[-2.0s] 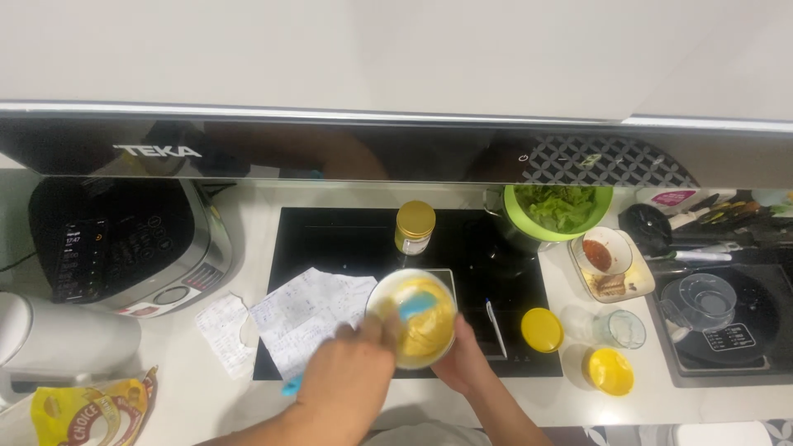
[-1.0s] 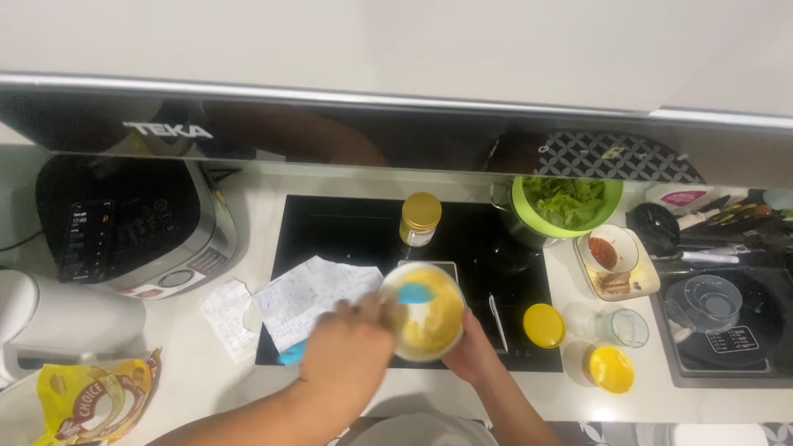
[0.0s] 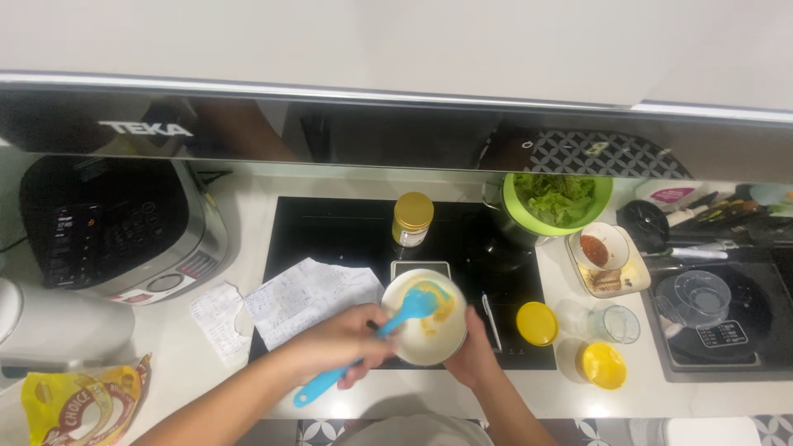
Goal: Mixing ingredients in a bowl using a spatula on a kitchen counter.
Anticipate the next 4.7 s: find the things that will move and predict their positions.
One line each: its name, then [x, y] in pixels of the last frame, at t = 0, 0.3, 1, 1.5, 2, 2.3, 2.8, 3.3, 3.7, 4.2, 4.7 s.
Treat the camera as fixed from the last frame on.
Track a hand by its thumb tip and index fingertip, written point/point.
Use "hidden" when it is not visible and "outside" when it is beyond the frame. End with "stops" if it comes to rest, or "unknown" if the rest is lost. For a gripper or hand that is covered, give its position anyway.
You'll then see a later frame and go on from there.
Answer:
white mixing bowl: [424, 317] [426, 319] [431, 311] [432, 325] [429, 326] [437, 320] [418, 318] [423, 311] [401, 315] [411, 325] [444, 312]
blue silicone spatula: [370, 339] [375, 319] [392, 358] [389, 371] [373, 334] [378, 345] [364, 337] [397, 346] [373, 362] [365, 358] [398, 363]
dark blue cloth: hidden hidden hidden hidden hidden hidden hidden outside outside [181, 441] [181, 441]
left hand: [387, 342]/[400, 334] [348, 345]/[370, 308] [369, 382]/[390, 329] [374, 369]/[388, 380] [362, 344]/[392, 305] [353, 341]/[363, 335] [358, 368]/[362, 337] [304, 374]/[295, 348] outside [310, 383]/[327, 369] [370, 391]/[397, 332]
right hand: [469, 310]/[439, 289] [477, 305]/[442, 299] [458, 342]/[455, 277] [465, 338]/[447, 282] [479, 308]/[443, 299] [471, 323]/[443, 278] [462, 319]/[437, 307] [452, 294]/[413, 290] [437, 303]/[386, 291] [458, 319]/[423, 309] [492, 312]/[454, 299]

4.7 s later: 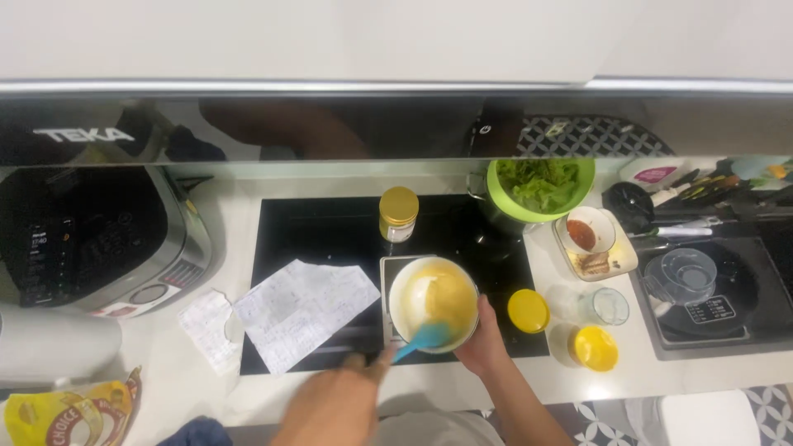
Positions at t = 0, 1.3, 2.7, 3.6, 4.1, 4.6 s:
white mixing bowl: [434, 305] [416, 307] [414, 321] [423, 313] [431, 315] [423, 304]
blue silicone spatula: [389, 358] [362, 349] [372, 341] [382, 333] [381, 344] [379, 319]
left hand: [362, 388]/[387, 327] [344, 376]/[372, 332] [343, 358]/[369, 315] [374, 364]/[375, 349] [344, 356]/[364, 328] [354, 376]/[377, 330]
right hand: [481, 301]/[443, 291] [461, 299]/[428, 291] [460, 283]/[423, 291] [473, 289]/[432, 288] [463, 303]/[432, 274] [463, 306]/[438, 280]

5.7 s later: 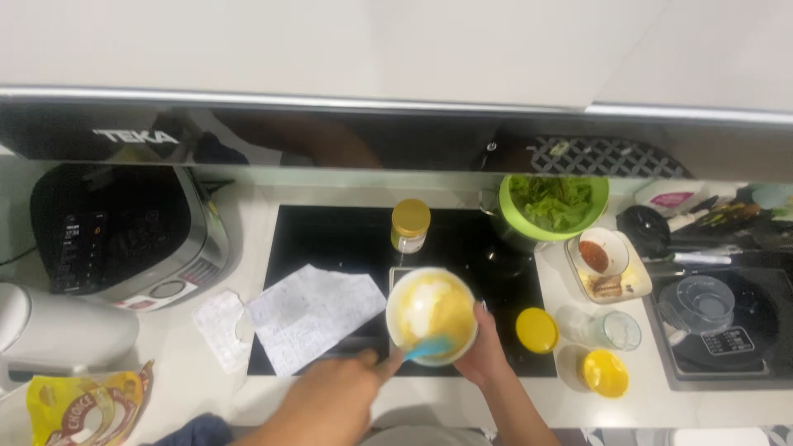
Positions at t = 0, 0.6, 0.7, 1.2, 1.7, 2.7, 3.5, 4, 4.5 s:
blue silicone spatula: [396, 359] [368, 320] [378, 352] [378, 311] [372, 345] [363, 341] [362, 335] [376, 347] [393, 334]
left hand: [357, 379]/[394, 327] [351, 327]/[357, 307] [351, 352]/[358, 342] [343, 343]/[378, 303] [357, 368]/[380, 340] [360, 358]/[378, 323] [374, 344]/[375, 339] [337, 360]/[372, 331] [359, 383]/[386, 332]
right hand: [469, 305]/[437, 295] [455, 316]/[426, 292] [460, 319]/[435, 286] [479, 296]/[443, 293] [478, 302]/[448, 293] [474, 294]/[439, 294] [458, 300]/[431, 286] [465, 302]/[438, 280] [474, 303]/[443, 290]

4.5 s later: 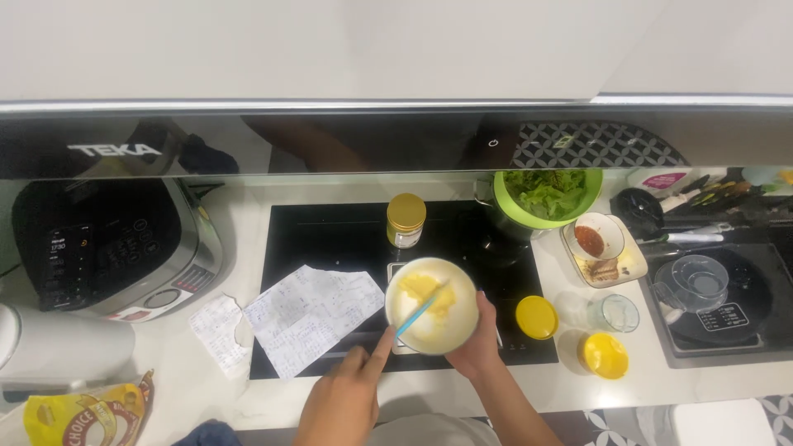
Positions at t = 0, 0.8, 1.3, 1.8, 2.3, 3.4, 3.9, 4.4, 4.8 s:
white mixing bowl: [432, 306] [422, 322] [434, 314] [426, 318] [420, 330] [421, 322] [425, 320] [423, 314] [424, 313]
blue silicone spatula: [398, 333] [375, 345] [378, 341] [362, 337] [377, 376] [355, 358] [362, 359] [361, 364] [384, 368]
left hand: [365, 383]/[391, 331] [353, 379]/[381, 332] [363, 391]/[387, 335] [362, 365]/[380, 319] [355, 379]/[375, 378] [358, 391]/[371, 346] [366, 391]/[384, 343] [365, 386]/[383, 336] [368, 376]/[382, 324]
right hand: [477, 297]/[444, 285] [462, 302]/[432, 289] [487, 305]/[444, 284] [473, 301]/[438, 296] [446, 316]/[425, 287] [471, 300]/[428, 296] [474, 303]/[437, 297] stops

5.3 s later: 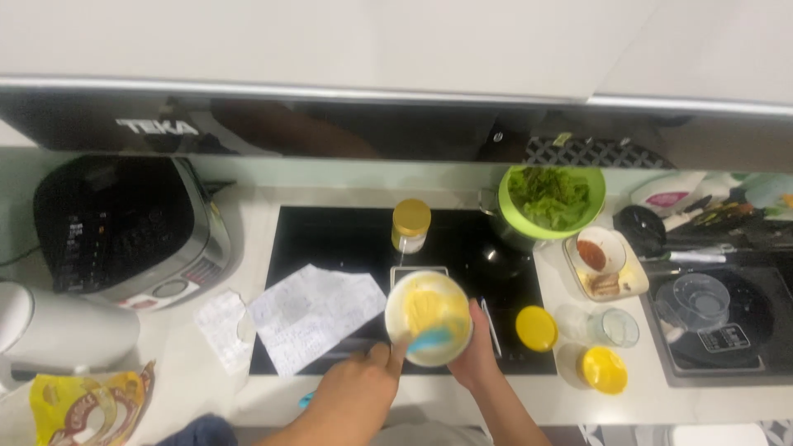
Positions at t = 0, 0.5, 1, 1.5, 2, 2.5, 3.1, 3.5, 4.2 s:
white mixing bowl: [429, 318] [435, 320] [442, 312] [439, 316] [435, 308] [436, 304] [457, 319] [447, 312] [375, 369]
blue silicone spatula: [383, 363] [364, 336] [377, 320] [394, 345] [399, 346] [401, 342] [407, 359] [415, 342] outside
left hand: [371, 365]/[390, 324] [359, 331]/[368, 313] [387, 358]/[394, 316] [377, 362]/[381, 376] [381, 357]/[392, 315] [389, 347]/[395, 307] [416, 369]/[418, 345] [417, 363]/[413, 344] [393, 438]/[381, 441]
right hand: [474, 303]/[439, 298] [465, 307]/[438, 281] [489, 291]/[456, 287] [477, 304]/[447, 286] [483, 311]/[445, 294] [469, 337]/[463, 282] [486, 342]/[478, 285] [485, 355]/[475, 283] [417, 366]/[375, 355]

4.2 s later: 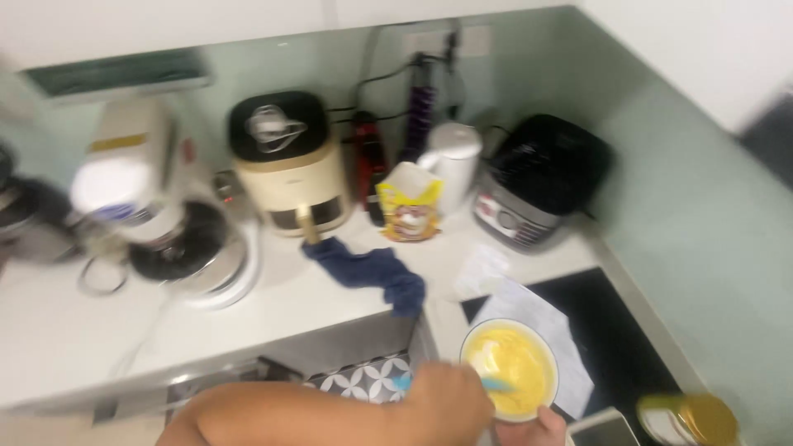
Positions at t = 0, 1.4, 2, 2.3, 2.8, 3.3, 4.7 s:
white mixing bowl: [509, 369] [574, 407] [578, 416] [571, 416] [600, 434] [588, 429] [609, 426]
blue silicone spatula: [456, 384] [512, 370] [581, 353] [584, 340] [574, 392] [548, 398] [535, 383]
left hand: [479, 398]/[469, 389] [507, 356]/[504, 366] [571, 360]/[590, 365] [583, 339]/[591, 341] [519, 376]/[580, 380] [486, 381]/[547, 386] [498, 359]/[520, 370]
right hand: [534, 411]/[518, 367] [597, 440]/[619, 406] outside/[594, 405] outside/[585, 411] outside/[623, 438] outside/[608, 433] outside/[632, 430]

